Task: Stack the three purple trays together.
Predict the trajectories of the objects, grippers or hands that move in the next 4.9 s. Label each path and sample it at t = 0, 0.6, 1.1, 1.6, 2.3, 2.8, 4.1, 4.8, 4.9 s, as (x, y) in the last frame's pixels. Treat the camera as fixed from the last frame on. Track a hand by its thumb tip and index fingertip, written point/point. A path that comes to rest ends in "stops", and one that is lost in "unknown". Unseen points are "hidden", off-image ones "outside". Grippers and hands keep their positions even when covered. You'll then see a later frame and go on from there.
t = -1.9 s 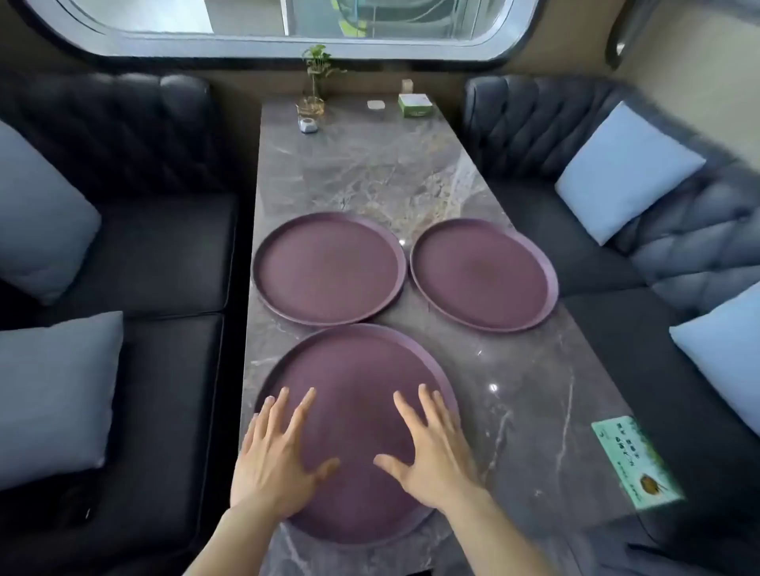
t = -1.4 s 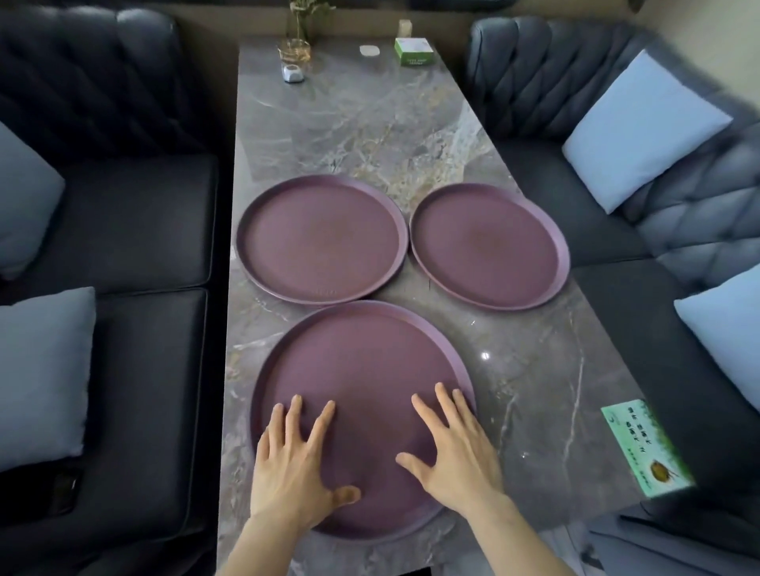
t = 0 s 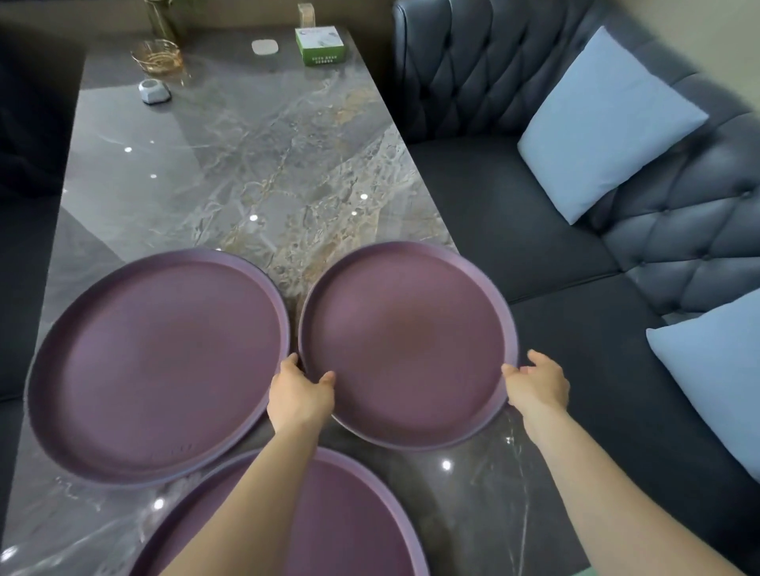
round purple tray: (158, 366) (158, 366) (158, 366) (158, 366) (158, 366) (167, 363) outside outside outside
round purple tray: (407, 344) (362, 446) outside outside (322, 551) (322, 551) hidden hidden hidden
left hand: (330, 371)/(297, 355) (228, 446)/(209, 440) outside outside (81, 451)/(31, 458) (71, 450)/(50, 428) outside outside outside
right hand: (507, 370)/(520, 358) (489, 465)/(490, 452) outside outside (294, 401)/(316, 373) (273, 337)/(302, 308) outside outside outside

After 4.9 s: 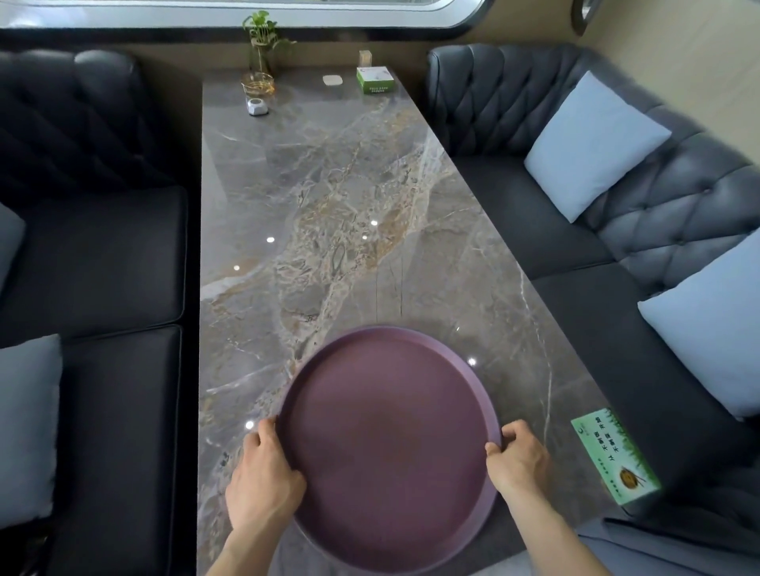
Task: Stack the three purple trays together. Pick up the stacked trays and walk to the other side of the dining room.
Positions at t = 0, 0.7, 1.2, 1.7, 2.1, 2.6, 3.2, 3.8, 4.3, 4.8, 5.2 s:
round purple tray: (387, 448) (391, 439) (377, 346) (342, 224) (314, 105) outside hidden hidden hidden hidden hidden
left hand: (290, 476)/(277, 424) (324, 435)/(279, 394) (281, 343)/(251, 319) (169, 213)/(150, 167) (14, 48)/outside outside outside unknown
right hand: (490, 445)/(498, 440) (453, 430)/(500, 415) (437, 319)/(484, 300) (460, 181)/(482, 172) (554, 49)/(590, 2) outside unknown

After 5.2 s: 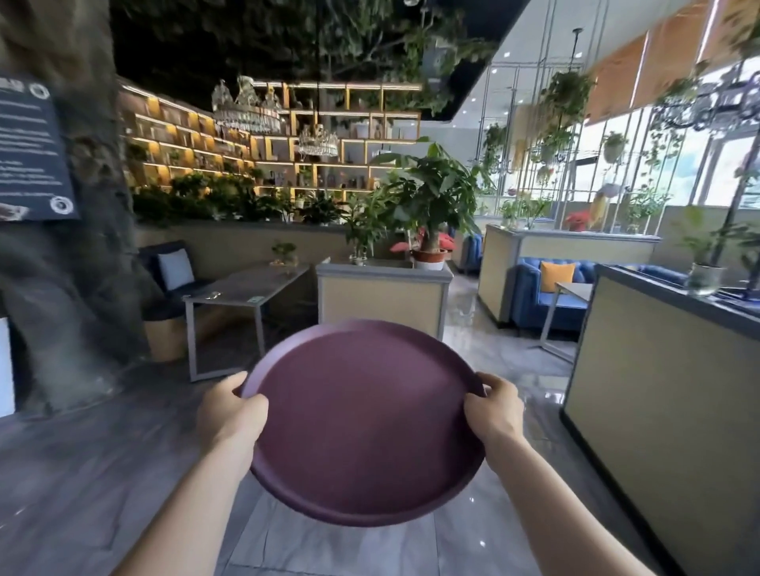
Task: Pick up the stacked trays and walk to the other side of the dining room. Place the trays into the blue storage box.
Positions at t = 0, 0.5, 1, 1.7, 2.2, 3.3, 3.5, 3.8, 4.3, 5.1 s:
round purple tray: (363, 422) (383, 380) (360, 333) (376, 314) (384, 319) (378, 353) stops
left hand: (260, 404)/(249, 371) (311, 367)/(302, 346) (313, 324)/(308, 313) (342, 308)/(337, 301) (367, 314)/(350, 310) (361, 355)/(346, 349) (362, 356)/(347, 350) (364, 357)/(348, 351) (365, 357)/(349, 351) (381, 364)/(373, 347)
right hand: (472, 408)/(463, 379) (461, 372)/(463, 354) (416, 331)/(423, 322) (415, 313)/(421, 308) (406, 314)/(420, 317) (403, 354)/(414, 352) (404, 356)/(414, 354) (407, 358)/(418, 356) (405, 358)/(418, 355) (388, 368)/(400, 353)

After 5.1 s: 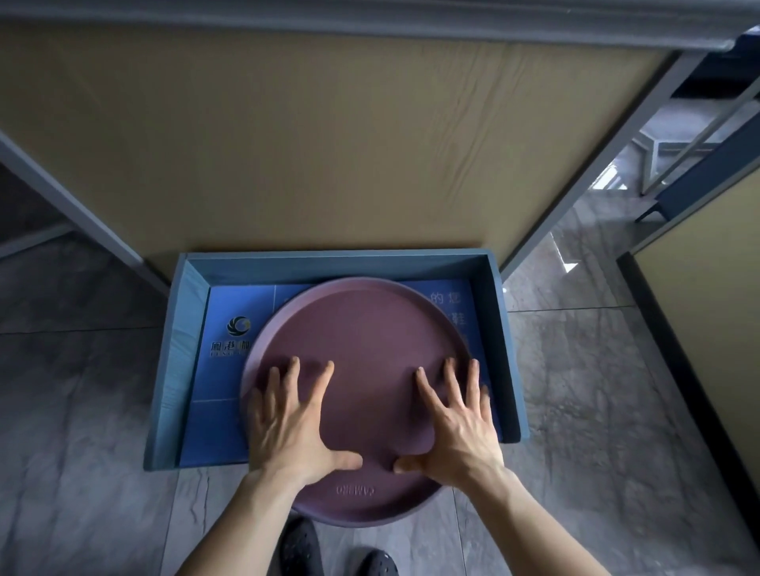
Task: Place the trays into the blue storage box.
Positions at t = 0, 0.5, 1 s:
left hand: (368, 457)/(326, 354) (354, 459)/(318, 355) (360, 473)/(332, 362)

